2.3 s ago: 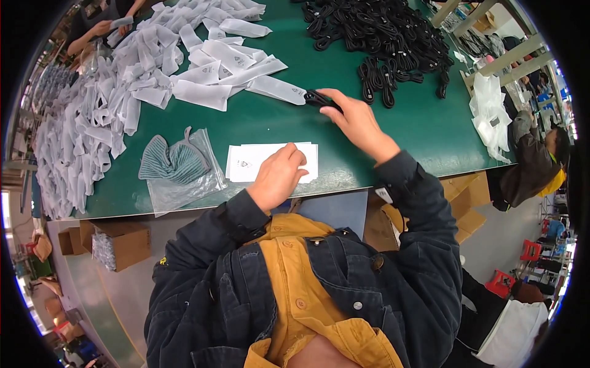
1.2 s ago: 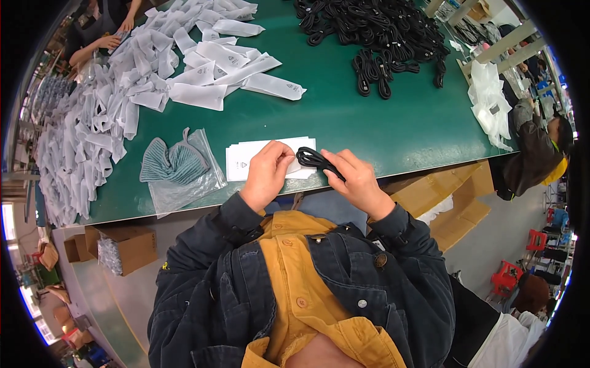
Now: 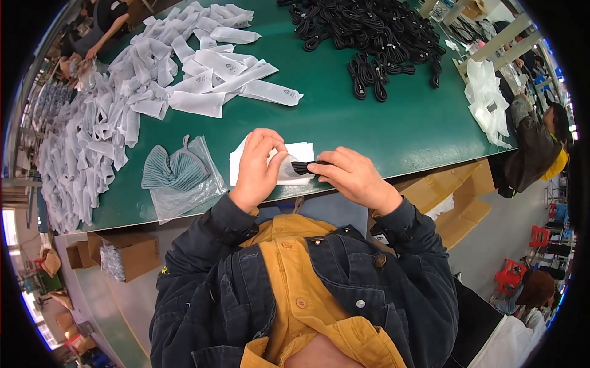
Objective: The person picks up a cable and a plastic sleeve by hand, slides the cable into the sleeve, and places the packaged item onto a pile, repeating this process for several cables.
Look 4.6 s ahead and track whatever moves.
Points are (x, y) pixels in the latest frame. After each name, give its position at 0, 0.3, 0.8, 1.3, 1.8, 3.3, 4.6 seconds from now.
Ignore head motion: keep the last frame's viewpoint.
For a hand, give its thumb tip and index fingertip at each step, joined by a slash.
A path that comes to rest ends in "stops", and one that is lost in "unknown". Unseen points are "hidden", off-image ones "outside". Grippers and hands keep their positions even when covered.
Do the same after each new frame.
translucent white plastic sleeve: (275, 161) (272, 145) (293, 147) (222, 69) (222, 69) hidden hidden
coiled black cable: (358, 84) (358, 84) (358, 84) (359, 81) (344, 136) hidden hidden
translucent white plastic sleeve: hidden hidden hidden (280, 163) (265, 164) (272, 139) (210, 86)
coiled black cable: (379, 86) (379, 86) (379, 86) (379, 86) (379, 86) (379, 86) (322, 168)
translucent white plastic sleeve: hidden hidden hidden hidden hidden (284, 164) (263, 165)
left hand: (287, 159)/(283, 154) (291, 160)/(288, 158) (284, 124)/(291, 128) (280, 150)/(278, 136) (302, 168)/(298, 165) (254, 117)/(258, 116) (298, 163)/(294, 161)
right hand: (322, 178)/(312, 165) (318, 167)/(314, 152) (311, 154)/(305, 137) (356, 97)/(359, 88) (352, 150)/(351, 136) (321, 129)/(316, 112) (337, 176)/(333, 163)

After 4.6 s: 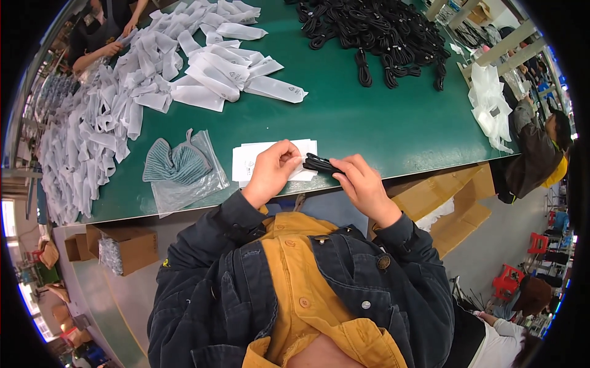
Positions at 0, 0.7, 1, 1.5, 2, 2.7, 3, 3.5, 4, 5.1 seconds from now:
coiled black cable: (324, 166) (332, 155) (321, 165) (316, 177) hidden hidden hidden hidden hidden hidden
translucent white plastic sleeve: (265, 161) (257, 164) (260, 165) (278, 158) (291, 161) (216, 59) stops
coiled black cable: (362, 69) (362, 69) (362, 69) (362, 69) (362, 69) (361, 62) (365, 87) (344, 124) (326, 162) (309, 150)
translucent white plastic sleeve: hidden hidden hidden hidden hidden (280, 161) (280, 161) (267, 158) (270, 161) (273, 157)
left hand: (300, 161)/(297, 158) (293, 161)/(292, 160) (292, 165)/(290, 162) (306, 161)/(304, 159) (302, 132)/(298, 134) (288, 158)/(288, 143) (313, 168)/(308, 161) (297, 153)/(297, 151) (301, 157)/(299, 155) (280, 150)/(277, 148)
right hand: (339, 175)/(335, 162) (341, 166)/(341, 153) (333, 172)/(333, 159) (329, 173)/(324, 163) (322, 142)/(331, 129) (354, 82)/(360, 71) (367, 100)/(369, 87) (354, 127)/(349, 125) (345, 167)/(342, 158) (324, 155)/(315, 142)

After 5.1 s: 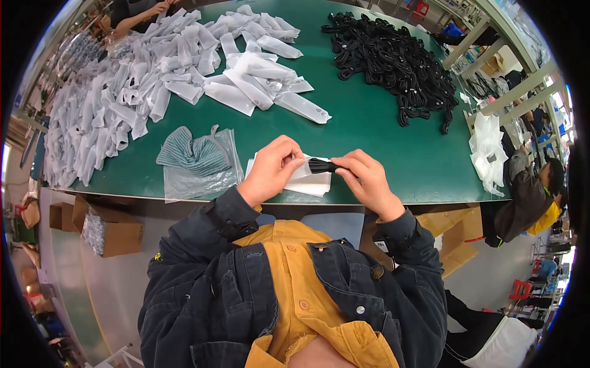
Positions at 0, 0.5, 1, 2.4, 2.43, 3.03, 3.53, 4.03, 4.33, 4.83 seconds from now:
translucent white plastic sleeve: (288, 169) (294, 167) (287, 124) hidden hidden hidden hidden hidden hidden hidden
pile of sleeved cables: (147, 81) (147, 81) (147, 81) (132, 89) (132, 89) (126, 96) (137, 89) (149, 85) (157, 67) (154, 68)
pile of coiled black cables: (392, 63) (392, 63) (392, 63) (392, 63) (392, 63) (392, 63) (392, 63) (392, 63) (392, 63) (383, 72)
cable in white sleeve: (302, 108) (302, 108) (302, 108) (302, 108) (302, 108) (302, 108) (302, 108) (180, 132) (182, 63) hidden
left hand: (301, 162)/(298, 159) (300, 154)/(297, 153) (286, 99)/(295, 100) (161, 110)/(145, 87) (161, 109)/(144, 86) (111, 161)/(86, 156) (132, 125)/(114, 123) (125, 141)/(112, 130) (154, 121)/(146, 99) (309, 69)/(311, 46)
right hand: (339, 173)/(335, 160) (327, 166)/(328, 155) (300, 133)/(300, 118) (187, 93)/(197, 71) (186, 92)/(197, 71) (173, 103)/(167, 72) (172, 118)/(160, 102) (194, 136)/(178, 123) (204, 84)/(199, 68) (437, 70)/(446, 68)

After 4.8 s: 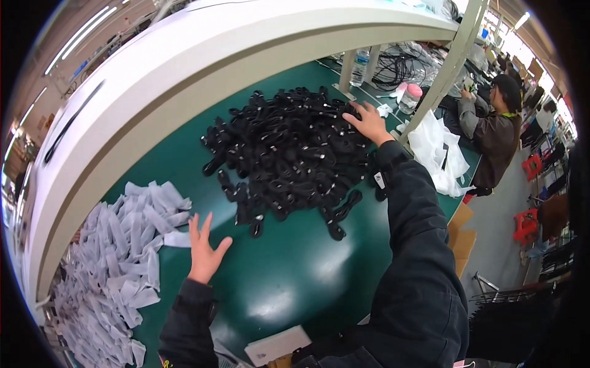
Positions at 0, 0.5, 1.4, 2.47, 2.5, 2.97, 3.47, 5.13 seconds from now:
pile of coiled black cables: (290, 155) (287, 156) (285, 219) (281, 214) (281, 214) (297, 213) (294, 218) (326, 227)
left hand: (227, 242)/(210, 217) (259, 189)/(249, 171) (256, 262)/(240, 235) (288, 347)/(259, 330) (291, 345)/(261, 329) (311, 338)/(283, 333) (317, 343)/(289, 337) unknown
right hand: (341, 118)/(347, 103) (331, 119)/(334, 111) (308, 190)/(303, 174) (352, 164)/(343, 154) (343, 156)/(334, 147) (226, 120)/(220, 112) (227, 141)/(217, 139) (305, 94)/(301, 88)

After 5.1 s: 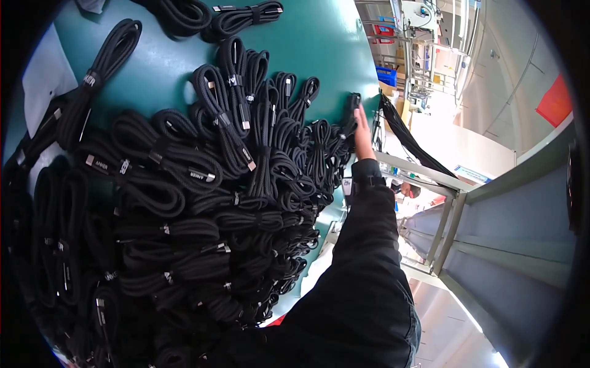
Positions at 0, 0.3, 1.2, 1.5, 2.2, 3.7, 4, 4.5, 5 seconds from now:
pile of coiled black cables: (194, 202) (193, 201) (196, 239) stops
coiled black cable: hidden hidden hidden hidden hidden (145, 324) (145, 324) (137, 331) (152, 356)
translucent white plastic sleeve: (94, 362) (94, 362) (94, 362) (94, 362) (94, 362) (94, 362) (94, 362) (94, 362) (77, 332)
right hand: (354, 113)/(357, 103) (333, 141)/(331, 122) (126, 40)/outside unknown

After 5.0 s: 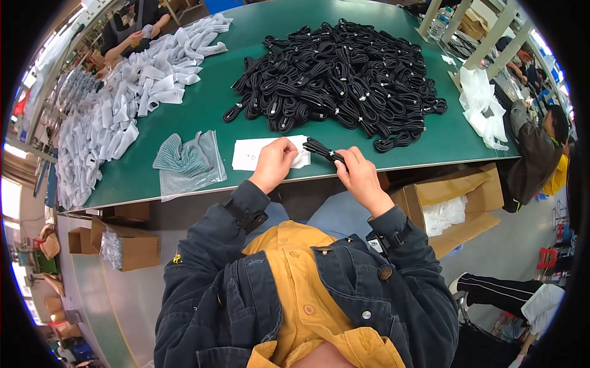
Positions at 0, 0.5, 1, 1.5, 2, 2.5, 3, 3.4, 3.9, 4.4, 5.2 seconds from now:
coiled black cable: (324, 152) (316, 156) (310, 156) hidden hidden hidden hidden hidden hidden hidden hidden
translucent white plastic sleeve: (265, 154) (266, 159) (264, 158) (212, 84) (202, 80) stops
coiled black cable: hidden hidden hidden hidden hidden hidden hidden hidden (321, 99) (335, 139) (323, 154)
left hand: (293, 154)/(292, 152) (289, 154)/(287, 152) (287, 148)/(284, 144) (172, 71)/(178, 68) (225, 215)/(227, 224) (260, 148)/(261, 158) (210, 201)/(211, 210) (203, 232)/(201, 242) (204, 166)/(202, 154) (227, 164)/(224, 157) (292, 155)/(289, 153)
right hand: (338, 163)/(339, 153) (332, 165)/(331, 153) (311, 161)/(311, 147) (301, 116)/(299, 108) (356, 269)/(354, 268) (331, 279)/(330, 278) (343, 286)/(341, 287) (354, 168)/(353, 163) (325, 106)/(329, 100) (335, 143)/(336, 135) (327, 161)/(328, 146)

